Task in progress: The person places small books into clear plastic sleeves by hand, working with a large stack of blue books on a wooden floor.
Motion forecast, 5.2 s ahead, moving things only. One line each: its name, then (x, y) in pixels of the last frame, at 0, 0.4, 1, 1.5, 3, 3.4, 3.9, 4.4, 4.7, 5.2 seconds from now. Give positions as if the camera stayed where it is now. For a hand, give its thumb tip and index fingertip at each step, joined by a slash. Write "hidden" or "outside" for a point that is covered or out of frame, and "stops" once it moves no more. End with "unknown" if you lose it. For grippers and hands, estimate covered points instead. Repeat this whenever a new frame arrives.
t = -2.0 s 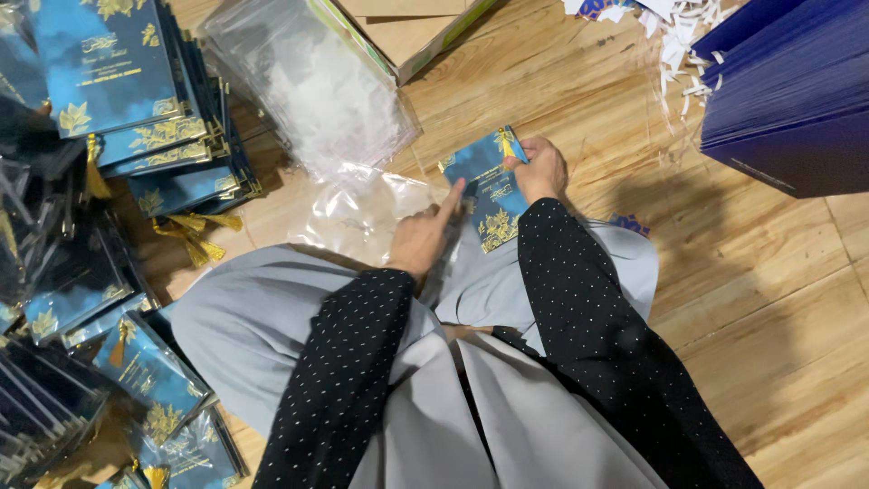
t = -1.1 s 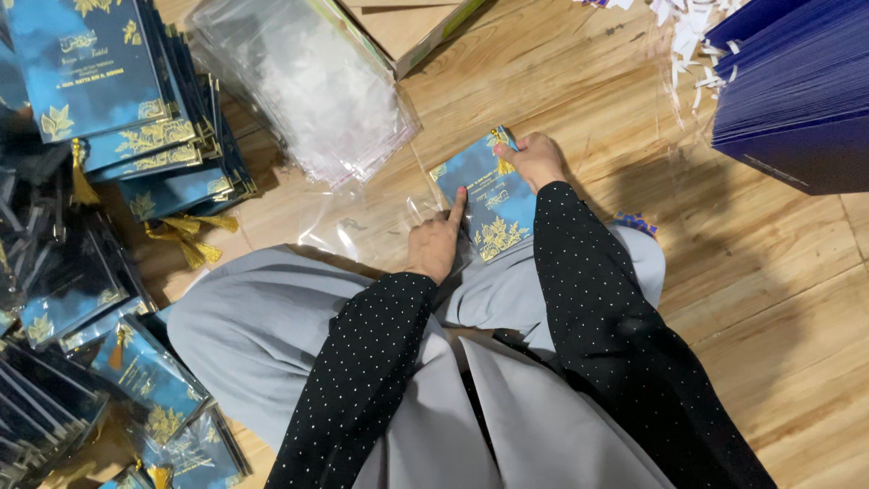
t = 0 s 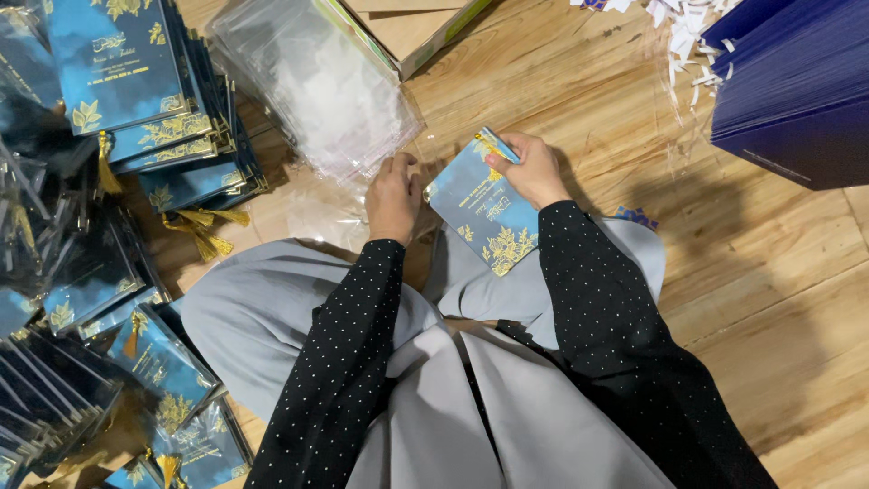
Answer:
small blue book with gold flowers and tassel: (485, 201) (481, 200) (472, 227) (455, 229) (450, 224) stops
clear plastic sleeve: (350, 211) (354, 203) (346, 194) (336, 188) (362, 204) (362, 210) (352, 185) (343, 179) (341, 162) (343, 151)
left hand: (414, 180)/(412, 165) (427, 170)/(423, 154) (428, 187)/(422, 169) (406, 170)/(410, 173) (418, 173)/(421, 171) (418, 169)/(420, 166) (432, 170)/(434, 169) (424, 157)/(425, 155) (415, 185)/(394, 150) (418, 168)/(417, 140)
right hand: (482, 157)/(490, 141) (465, 161)/(475, 135) (452, 184)/(452, 170) (432, 191)/(432, 174) (433, 201)/(425, 152) (427, 197)/(426, 164) (430, 196)/(431, 176) (424, 194)/(418, 167) (429, 186)/(429, 159) (436, 190)/(439, 165)

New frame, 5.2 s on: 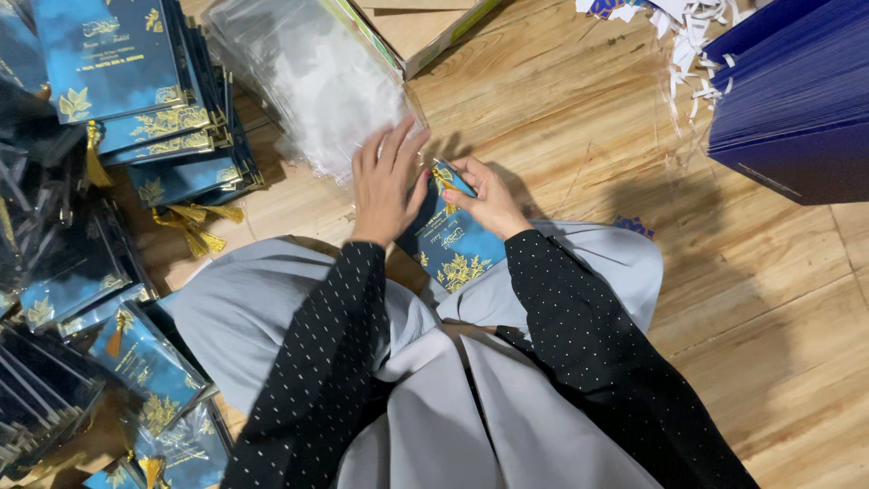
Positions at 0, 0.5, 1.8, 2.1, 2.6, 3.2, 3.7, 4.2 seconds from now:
small blue book with gold flowers and tassel: (451, 228) (444, 230) (453, 223) (455, 222) (445, 211) (447, 223) (452, 233) (452, 229)
clear plastic sleeve: (350, 152) (354, 154) (370, 145) (381, 140) (411, 113) (407, 125) (410, 134) (415, 134)
left hand: (426, 172)/(426, 144) (444, 168)/(436, 166) (430, 171)/(426, 172) (445, 179)/(437, 180) (388, 175)/(401, 185) (411, 193)/(397, 204) (406, 199)/(400, 197) (408, 199)/(396, 194)
right hand: (441, 195)/(444, 169) (441, 201)/(445, 169) (454, 187)/(459, 163) (455, 189)/(463, 154) (471, 175)/(480, 152) (478, 174)/(480, 173) (480, 191)/(481, 192) (475, 200)/(480, 187)

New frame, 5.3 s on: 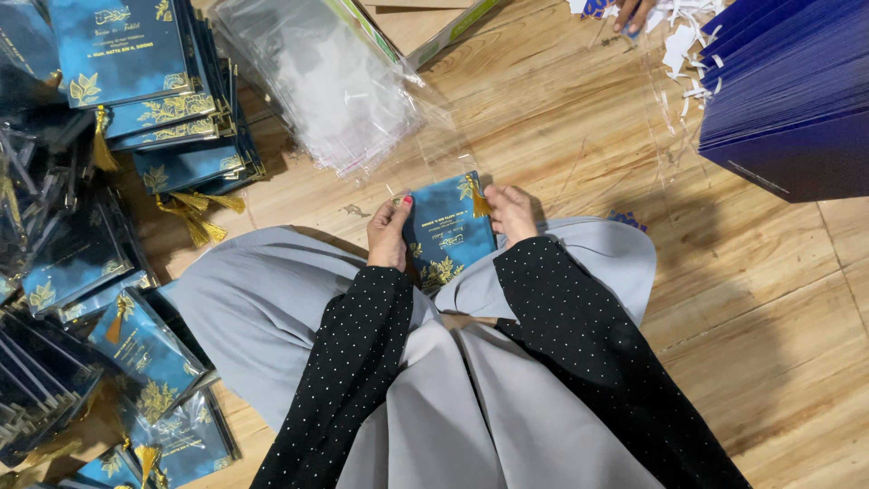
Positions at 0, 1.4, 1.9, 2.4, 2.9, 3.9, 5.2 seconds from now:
small blue book with gold flowers and tassel: (449, 231) (452, 230) (451, 226) (452, 231) (466, 173) (455, 178) (461, 247)
clear plastic sleeve: (421, 139) (435, 138) (436, 160) (440, 181) (464, 160) (421, 168) (454, 215)
left hand: (407, 196)/(404, 201) (399, 186)/(387, 153) (398, 186)/(390, 162) (422, 212)/(414, 193) (447, 183)/(442, 159) (412, 190)/(418, 197) (447, 226)/(433, 218)
right hand: (482, 183)/(482, 184) (484, 158)/(470, 166) (492, 161)/(485, 155) (481, 206)/(482, 191) (504, 175)/(503, 156) (494, 176)/(495, 167) (548, 220)/(508, 217)

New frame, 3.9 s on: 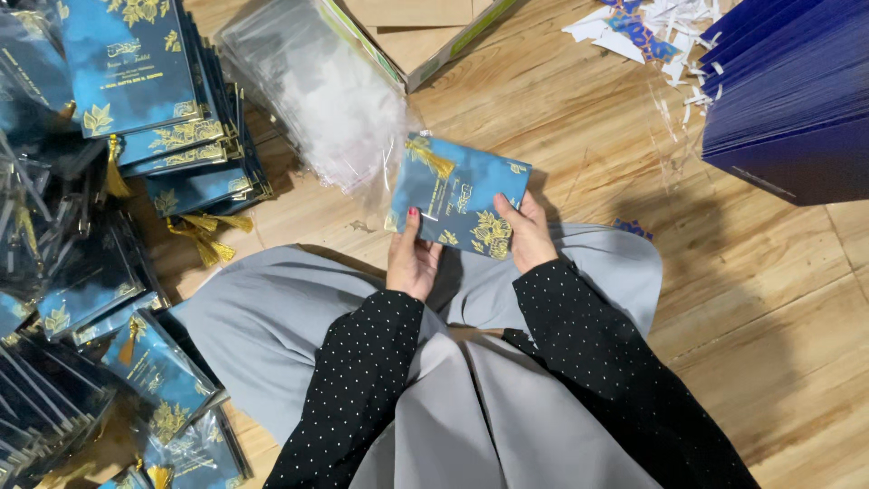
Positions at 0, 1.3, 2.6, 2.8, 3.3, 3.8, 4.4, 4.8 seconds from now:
small blue book with gold flowers and tassel: (458, 196) (465, 264) (431, 302) (432, 321) (434, 346) (445, 280) (435, 211) (462, 234)
clear plastic sleeve: (424, 186) (458, 232) (424, 274) (424, 290) (429, 314) (445, 283) (436, 225) (460, 244)
left hand: (416, 208)/(422, 214) (451, 243)/(437, 235) (392, 288)/(400, 290) (388, 308)/(398, 306) (390, 347)/(399, 331) (430, 300)/(414, 213) (379, 256)/(367, 210) (390, 262)/(409, 236)
right hand: (496, 193)/(497, 183) (551, 235)/(511, 233) (486, 274)/(487, 282) (485, 290)/(485, 296) (493, 339)/(498, 350) (453, 303)/(452, 227) (470, 223)/(477, 201) (544, 227)/(529, 213)

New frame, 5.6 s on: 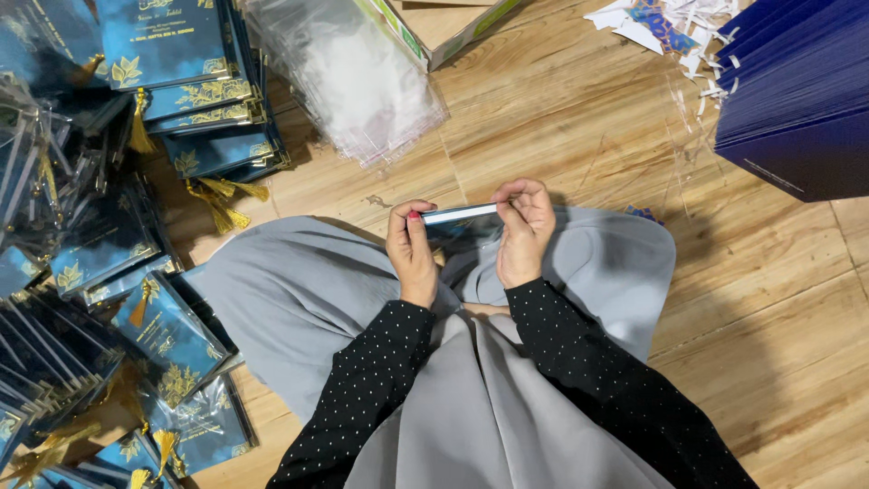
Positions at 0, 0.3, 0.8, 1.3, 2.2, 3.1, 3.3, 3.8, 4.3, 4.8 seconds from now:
small blue book with gold flowers and tassel: (462, 224) (461, 224) (481, 223) (470, 204) (463, 206) stops
clear plastic sleeve: (462, 231) (461, 230) (481, 223) (470, 197) (461, 177) (462, 182) (466, 182) (470, 200) (466, 198) (464, 190)
left hand: (411, 210)/(428, 205) (414, 214)/(430, 208) (426, 219)/(444, 212) (446, 214)/(439, 194) (419, 150)/(420, 153) (417, 149)/(416, 153) (417, 145)/(418, 151) (428, 150)/(426, 156) (430, 145)/(428, 149) (424, 128)/(420, 128)
right hand: (499, 201)/(512, 188) (498, 196)/(497, 193) (531, 188)/(530, 188) (550, 149)/(527, 131) (500, 137)/(495, 147) (493, 145)/(494, 143) (496, 147)/(496, 144) (513, 144)/(507, 141) (506, 137)/(503, 139) (503, 125)/(504, 125)

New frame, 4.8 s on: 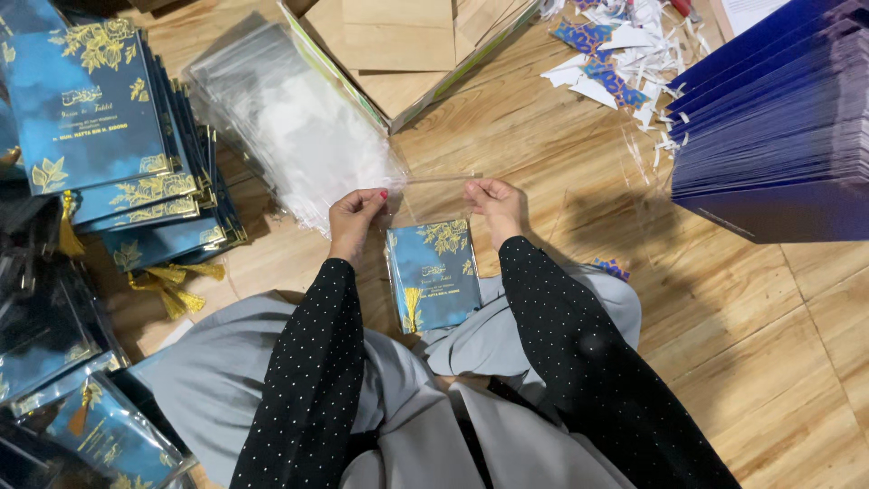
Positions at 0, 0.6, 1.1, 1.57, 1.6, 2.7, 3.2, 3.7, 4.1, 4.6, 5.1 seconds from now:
small blue book with gold flowers and tassel: (434, 274) (427, 273) (427, 274) (426, 272) (426, 272) (436, 268) (449, 296) (448, 297) (439, 284) (438, 275) (437, 276)
clear plastic sleeve: (433, 251) (424, 254) (423, 254) (422, 253) (422, 253) (432, 246) (445, 271) (447, 274) (438, 261) (436, 254) (438, 253)
left hand: (388, 193)/(385, 191) (376, 187)/(379, 178) (378, 194)/(379, 183) (382, 194)/(382, 185) (383, 195)/(383, 185) (386, 212)/(388, 213) (405, 256)/(402, 244) (402, 251)/(399, 246) (400, 228)/(396, 230) (404, 223)/(397, 225) (404, 210)/(400, 199)
right hand: (468, 185)/(469, 183) (380, 190)/(380, 184) (379, 190)/(380, 184) (374, 184)/(382, 182) (375, 183)/(383, 181) (470, 209)/(472, 203) (483, 239)/(479, 231) (487, 233)/(483, 238) (473, 220)/(474, 222) (465, 217)/(468, 216) (466, 199)/(469, 194)

